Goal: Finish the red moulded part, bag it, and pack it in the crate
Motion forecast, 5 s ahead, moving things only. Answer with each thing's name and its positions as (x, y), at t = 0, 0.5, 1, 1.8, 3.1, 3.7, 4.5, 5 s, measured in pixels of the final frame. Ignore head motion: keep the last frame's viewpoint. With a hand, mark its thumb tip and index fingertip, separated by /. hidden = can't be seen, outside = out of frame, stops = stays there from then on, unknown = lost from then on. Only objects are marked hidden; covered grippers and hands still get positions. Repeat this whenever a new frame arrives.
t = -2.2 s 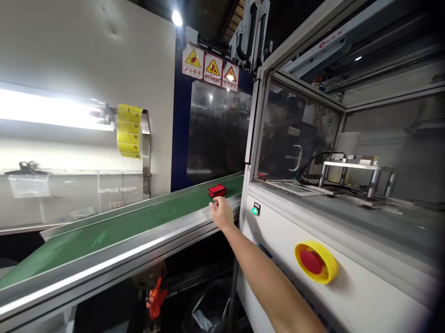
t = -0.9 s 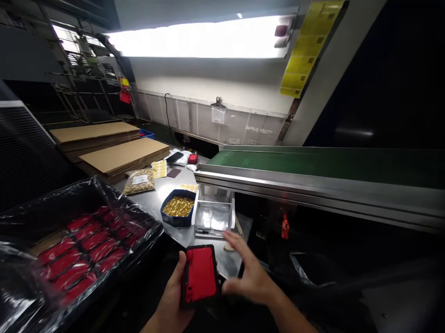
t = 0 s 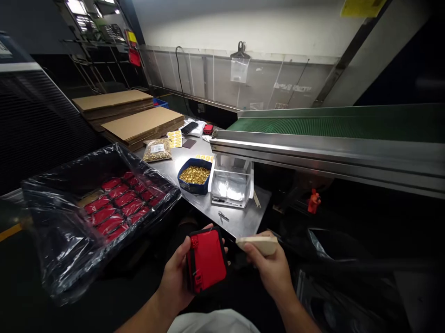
red and black moulded case: (207, 260) (210, 270) (212, 273) (208, 276) (195, 267) (197, 270) (203, 274) (202, 280)
half-round wooden scraper: (258, 244) (237, 279) (228, 293) (258, 252) (247, 220) (247, 216) stops
left hand: (191, 237)/(209, 228) (199, 243)/(219, 241) (204, 247)/(220, 244) (201, 248)/(221, 248) (192, 270)/(209, 238) (209, 305)/(211, 244) (190, 297)/(205, 244) (190, 242)/(203, 249)
right hand: (249, 243)/(254, 242) (226, 281)/(223, 267) (220, 281)/(217, 269) (238, 256)/(238, 250) (241, 215)/(247, 212) (213, 265)/(212, 248) (217, 298)/(218, 248) (222, 304)/(215, 249)

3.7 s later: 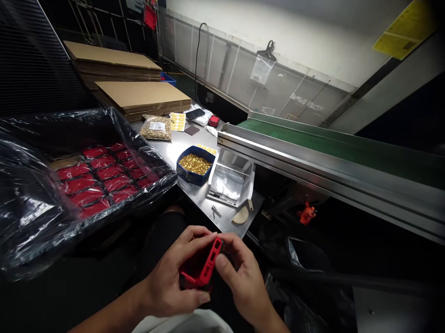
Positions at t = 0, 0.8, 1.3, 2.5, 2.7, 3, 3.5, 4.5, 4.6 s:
red and black moulded case: (204, 263) (206, 267) (202, 272) (199, 271) (193, 273) (181, 254) (175, 255) (175, 258) (175, 258)
metal nail clippers: (216, 212) (216, 212) (216, 212) (216, 212) (216, 212) (216, 212) (219, 213) (173, 248) (173, 248)
left hand: (209, 300)/(216, 238) (194, 290)/(209, 236) (192, 232)/(203, 241) (187, 229)/(197, 241) (176, 229)/(203, 231) (157, 224)/(184, 220) (152, 224)/(178, 220) (157, 228)/(183, 224) (157, 229)/(183, 223)
right hand: (218, 259)/(214, 242) (208, 293)/(220, 242) (212, 299)/(215, 242) (203, 299)/(215, 246) (218, 263)/(184, 271) (214, 230)/(203, 243) (217, 214)/(219, 213) (174, 250)/(169, 254) (174, 250)/(170, 255)

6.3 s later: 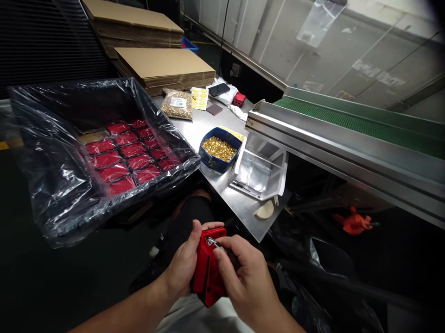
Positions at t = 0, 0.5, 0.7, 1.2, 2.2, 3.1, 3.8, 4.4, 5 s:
red and black moulded case: (209, 266) (209, 266) (212, 267) (208, 271) (210, 277) (230, 254) (242, 275) (242, 264) (244, 278)
metal nail clippers: (213, 243) (212, 245) (219, 239) (209, 243) (212, 241) (252, 232) (256, 239) (266, 236) (265, 239)
left hand: (198, 219)/(220, 223) (198, 221)/(219, 223) (196, 220)/(219, 223) (197, 221)/(222, 228) (202, 221)/(229, 238) (209, 233)/(211, 222) (247, 295)/(246, 252) (243, 298)/(234, 278) (241, 270)/(237, 280)
right hand: (220, 252)/(213, 248) (218, 252)/(211, 253) (224, 248)/(217, 240) (217, 253)/(210, 238) (225, 250)/(213, 237) (259, 235)/(246, 239) (258, 235)/(249, 248) (269, 233)/(256, 235) (264, 232)/(254, 240)

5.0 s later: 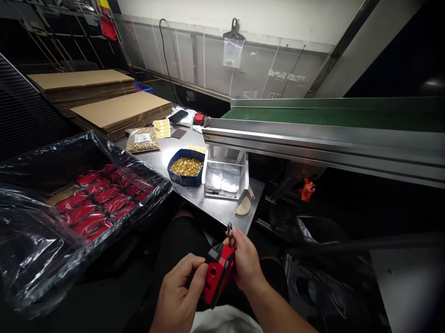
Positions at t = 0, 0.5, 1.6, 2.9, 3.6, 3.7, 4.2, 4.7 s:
red and black moulded case: (218, 272) (212, 271) (214, 271) (212, 282) (198, 256) (198, 258) (204, 266) (214, 269)
metal nail clippers: (229, 231) (222, 239) (228, 232) (236, 243) (219, 212) stops
left hand: (207, 264)/(210, 276) (200, 245)/(207, 263) (206, 252)/(200, 275) (220, 278)/(215, 244) (203, 275)/(193, 232) (204, 271)/(193, 232) (202, 289)/(205, 237) (197, 311)/(196, 233)
right hand: (233, 226)/(227, 236) (225, 237)/(222, 247) (231, 230)/(227, 242) (238, 246)/(231, 240) (220, 214)/(221, 210) (220, 214)/(220, 211) (211, 241)/(209, 233) (221, 311)/(231, 235)

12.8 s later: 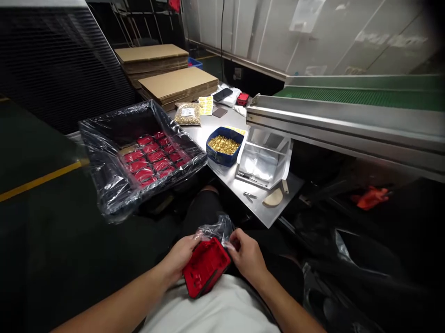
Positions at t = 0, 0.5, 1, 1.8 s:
red and black moulded case: (206, 266) (200, 272) (198, 263) (213, 237)
small clear plastic bag: (218, 230) (212, 240) (209, 251) (213, 235)
left hand: (207, 233)/(211, 241) (199, 238)/(206, 255) (193, 242)/(188, 251) (204, 222)/(194, 235)
right hand: (228, 241)/(232, 243) (226, 246)/(229, 246) (203, 300)/(199, 266) (223, 232)/(221, 243)

